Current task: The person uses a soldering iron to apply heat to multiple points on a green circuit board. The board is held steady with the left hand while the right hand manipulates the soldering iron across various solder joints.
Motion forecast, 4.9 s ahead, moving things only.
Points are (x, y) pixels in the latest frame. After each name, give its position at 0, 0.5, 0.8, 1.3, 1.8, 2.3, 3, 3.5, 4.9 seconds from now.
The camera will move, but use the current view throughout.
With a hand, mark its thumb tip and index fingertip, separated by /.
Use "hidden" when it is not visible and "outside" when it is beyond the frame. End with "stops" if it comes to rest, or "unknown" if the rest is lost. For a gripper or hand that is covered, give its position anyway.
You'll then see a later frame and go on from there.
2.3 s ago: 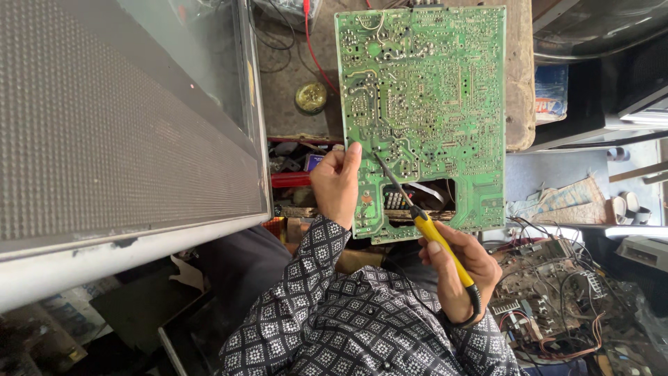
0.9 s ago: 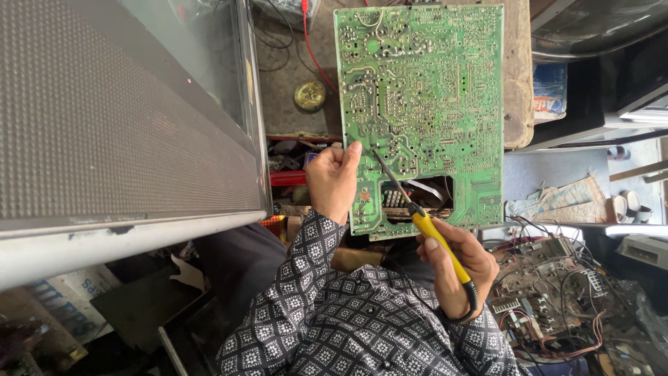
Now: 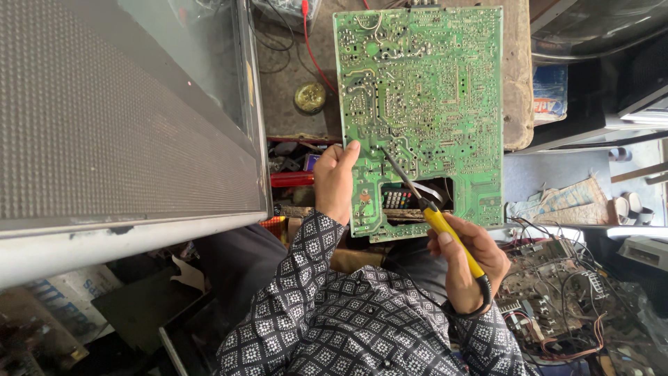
yellow-handled soldering iron: (435, 218) (438, 207) (448, 194) (452, 196) (447, 202) (444, 205) (441, 209) (445, 203) (437, 208)
left hand: (353, 144)/(346, 166) (337, 138)/(360, 141) (338, 136)/(368, 136) (339, 133)/(373, 134) (340, 135)/(371, 137) (338, 137)/(369, 138) (338, 140)/(367, 141) (338, 139)/(369, 143) (333, 136)/(367, 141)
right hand: (447, 232)/(448, 216) (452, 224)/(452, 207) (471, 209)/(464, 194) (473, 209)/(465, 193) (466, 218)/(461, 202) (466, 220)/(458, 205) (453, 227)/(453, 207) (465, 219)/(457, 201) (457, 222)/(451, 206)

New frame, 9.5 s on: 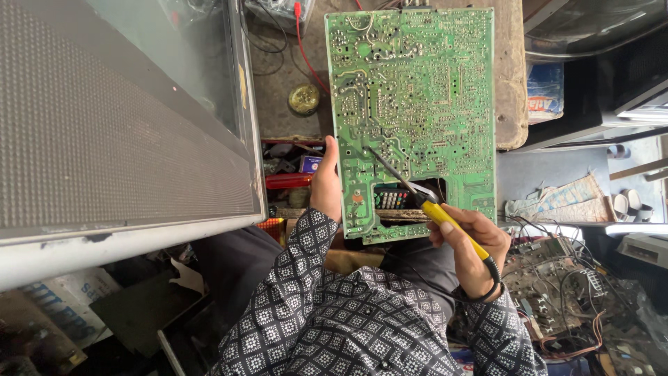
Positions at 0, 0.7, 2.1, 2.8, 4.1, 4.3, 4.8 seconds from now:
yellow-handled soldering iron: (431, 209) (430, 210) (438, 222) (434, 214) (428, 220) (428, 220) (438, 214)
left hand: (326, 138)/(363, 140) (327, 139)/(362, 143) (344, 145)/(355, 150) (351, 148)/(354, 156) (361, 143)/(354, 158) stops
right hand: (449, 225)/(444, 208) (450, 223)/(446, 207) (450, 237)/(452, 218) (452, 228)/(445, 213) (439, 236)/(440, 219) (440, 234)/(440, 218) (450, 229)/(451, 214)

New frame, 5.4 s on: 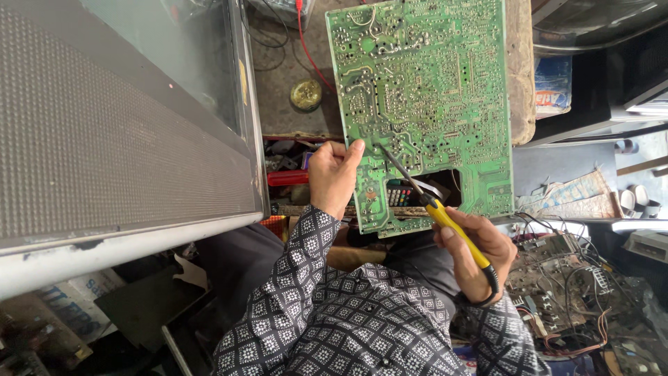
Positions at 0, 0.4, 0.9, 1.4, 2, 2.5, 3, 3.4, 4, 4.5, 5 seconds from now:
green circuit board: (424, 114) (424, 113) (425, 115) (423, 120) (422, 121) (424, 121) (424, 123) (424, 126) (427, 127) (418, 124) (424, 114)
yellow-handled soldering iron: (437, 213) (445, 203) (451, 198) (450, 197) (450, 199) (450, 202) (453, 213) (659, 187) (359, 172) (399, 173) (438, 213)
left hand: (360, 142)/(352, 158) (361, 141)/(352, 158) (362, 140)/(350, 159) (337, 139)/(366, 138) (336, 140)/(367, 140) (338, 140)/(369, 140) (337, 142)/(367, 142) (335, 145)/(361, 146) (339, 146)/(361, 138) (331, 141)/(358, 139) (337, 141)/(352, 139)
right hand: (450, 228)/(449, 209) (462, 220)/(458, 204) (473, 212)/(464, 196) (475, 210)/(464, 196) (474, 211)/(464, 196) (472, 216)/(462, 200) (474, 226)/(470, 212) (648, 197)/(635, 181) (370, 198)/(372, 172) (413, 194)/(417, 171) (455, 229)/(454, 215)

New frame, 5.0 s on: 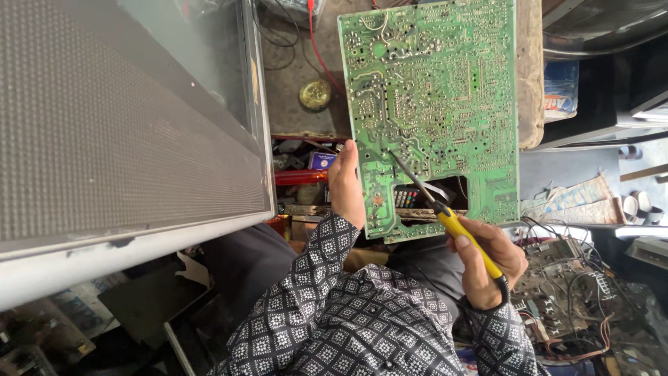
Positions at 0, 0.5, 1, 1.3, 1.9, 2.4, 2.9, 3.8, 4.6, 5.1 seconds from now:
left hand: (346, 143)/(361, 141) (346, 142)/(364, 141) (346, 144)/(361, 142) (347, 143)/(360, 142) (353, 147)/(361, 158) (364, 152)/(367, 162) (367, 150)/(360, 169) (348, 145)/(375, 145) stops
right hand: (464, 235)/(463, 221) (464, 232)/(463, 216) (460, 233)/(460, 216) (466, 230)/(459, 214) (456, 236)/(458, 220) (454, 235)/(457, 218) (456, 232)/(457, 215) (476, 225)/(467, 211) (465, 234)/(462, 220) (460, 241)/(460, 226)

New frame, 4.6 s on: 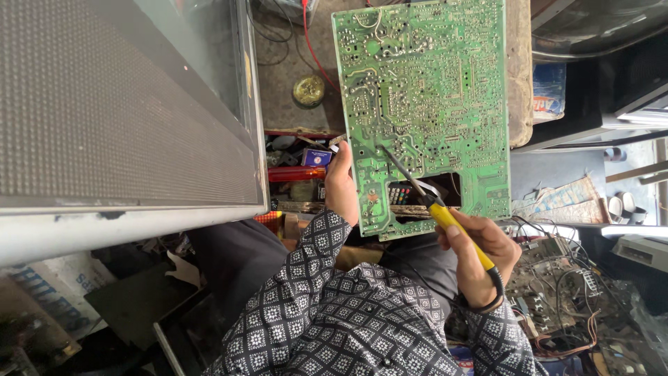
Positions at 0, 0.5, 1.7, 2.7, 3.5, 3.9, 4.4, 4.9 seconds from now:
yellow-handled soldering iron: (440, 213) (438, 219) (470, 204) (435, 218) (432, 221) (429, 224) (433, 221) (431, 219)
left hand: (340, 142)/(369, 141) (342, 143)/(367, 137) (337, 138)/(371, 145) (337, 137)/(369, 139) (335, 142)/(367, 141) (335, 144)/(367, 145) (347, 149)/(357, 164) (355, 149)/(353, 168)
right hand: (455, 224)/(452, 211) (450, 232)/(450, 217) (489, 215)/(484, 202) (449, 234)/(448, 217) (446, 234)/(445, 219) (441, 239)/(441, 222) (448, 235)/(447, 218) (447, 232)/(446, 215)

